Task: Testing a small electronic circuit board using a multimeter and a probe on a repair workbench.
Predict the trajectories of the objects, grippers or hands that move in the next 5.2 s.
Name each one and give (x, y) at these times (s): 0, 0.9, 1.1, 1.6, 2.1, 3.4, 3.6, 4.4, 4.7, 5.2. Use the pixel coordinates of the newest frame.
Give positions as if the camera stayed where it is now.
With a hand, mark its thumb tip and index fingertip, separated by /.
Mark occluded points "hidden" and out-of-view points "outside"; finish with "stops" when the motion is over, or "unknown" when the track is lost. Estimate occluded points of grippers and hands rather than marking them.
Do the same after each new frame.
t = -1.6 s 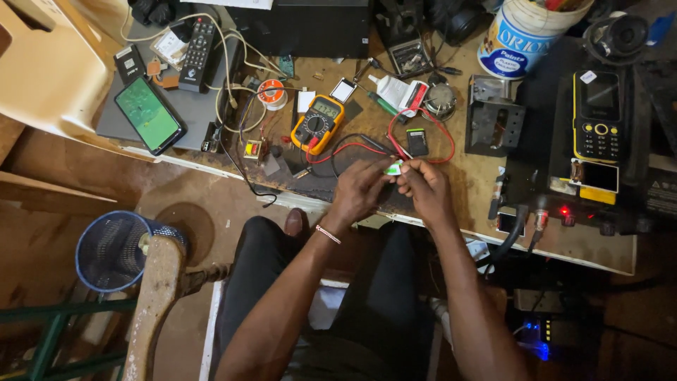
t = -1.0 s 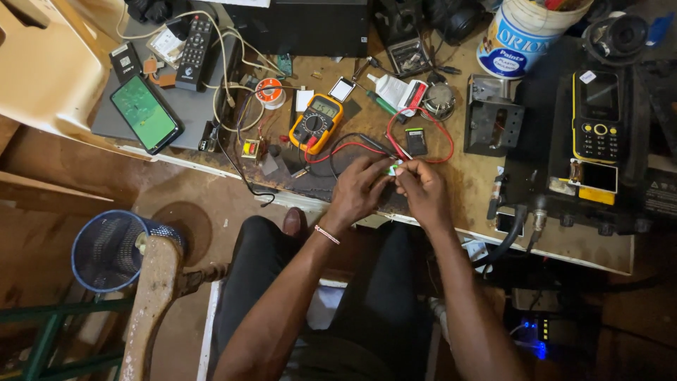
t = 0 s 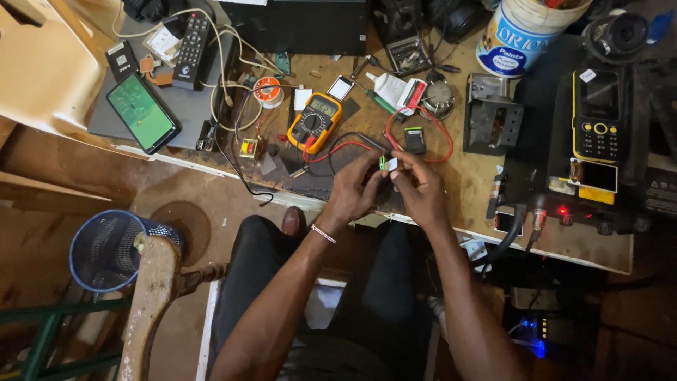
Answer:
left hand: (387, 172)/(384, 150) (382, 167)/(385, 153) (387, 174)/(386, 159) (390, 180)/(388, 167) (382, 170)/(384, 158) (381, 168)/(386, 157) (383, 168)/(386, 161) (379, 168)/(389, 156) (393, 187)/(391, 158) (383, 172)/(380, 154)
right hand: (396, 173)/(395, 153) (392, 174)/(394, 160) (392, 172)/(393, 162) (394, 171)/(394, 170) (399, 167)/(395, 167) (395, 176)/(390, 157) (393, 173)/(391, 159) (405, 166)/(404, 166) (414, 163)/(413, 163) (396, 173)/(397, 172)

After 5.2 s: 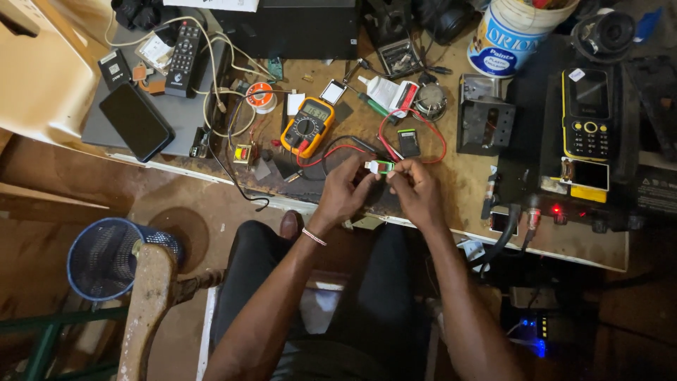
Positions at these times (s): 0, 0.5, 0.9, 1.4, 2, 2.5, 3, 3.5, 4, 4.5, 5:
left hand: (377, 175)/(375, 157) (375, 170)/(372, 159) (373, 169)/(372, 160) (371, 167)/(374, 155) (370, 168)/(370, 168) (368, 168)/(372, 168) (364, 167)/(376, 159) (368, 168)/(376, 165) (369, 169)/(375, 169) (374, 174)/(374, 153) (377, 174)/(377, 150)
right hand: (391, 175)/(392, 174) (386, 177)/(392, 166) (387, 174)/(387, 160) (376, 180)/(375, 167) (380, 181)/(373, 176) (381, 183)/(379, 176) (393, 173)/(386, 167) (393, 173)/(388, 171) (394, 170)/(388, 168) (379, 176)/(373, 170) (381, 179)/(374, 172)

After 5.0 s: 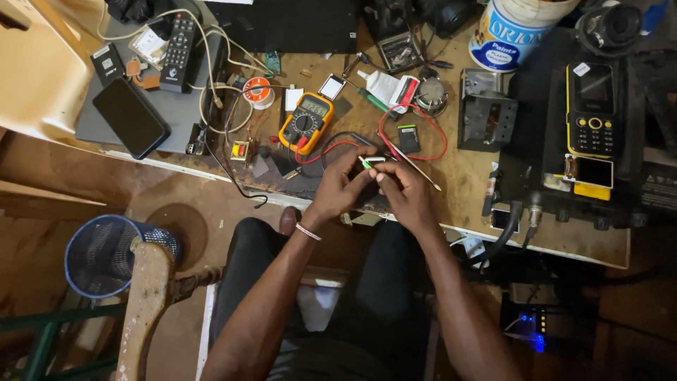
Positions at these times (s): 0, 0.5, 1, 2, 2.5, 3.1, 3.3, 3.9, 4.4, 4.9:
thin metal pry tool: (415, 167) (415, 167) (415, 167) (415, 167) (415, 167) (415, 167) (415, 167) (403, 157) (408, 164) (415, 162)
left hand: (376, 170)/(375, 146) (377, 175)/(377, 150) (372, 173)/(375, 155) (372, 170)/(376, 146) (376, 170)/(378, 143) (367, 160)/(370, 150) (365, 156)/(369, 146) (363, 161)/(364, 150) (363, 162)/(362, 143) (359, 159)/(360, 142)
right hand: (380, 175)/(373, 168) (381, 170)/(374, 168) (380, 173)/(376, 169) (376, 174)/(381, 165) (375, 173)/(381, 163) (373, 177)/(379, 168) (374, 176)/(379, 167) (407, 172)/(405, 161) (409, 179)/(411, 162) (414, 174)/(416, 154)

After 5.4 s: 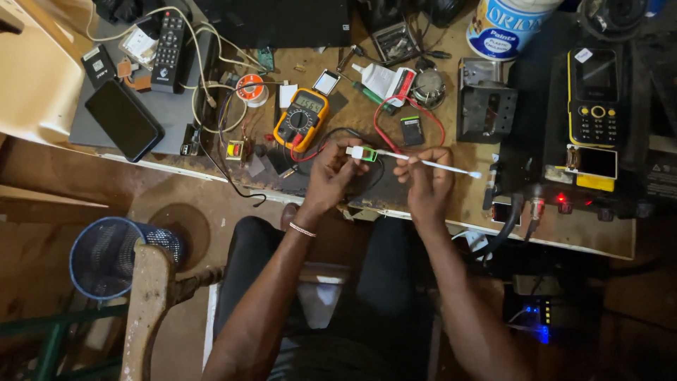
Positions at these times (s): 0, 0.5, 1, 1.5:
right hand: (414, 158)/(419, 158) (399, 162)/(401, 159) (405, 160)/(402, 156) (408, 159)/(405, 156)

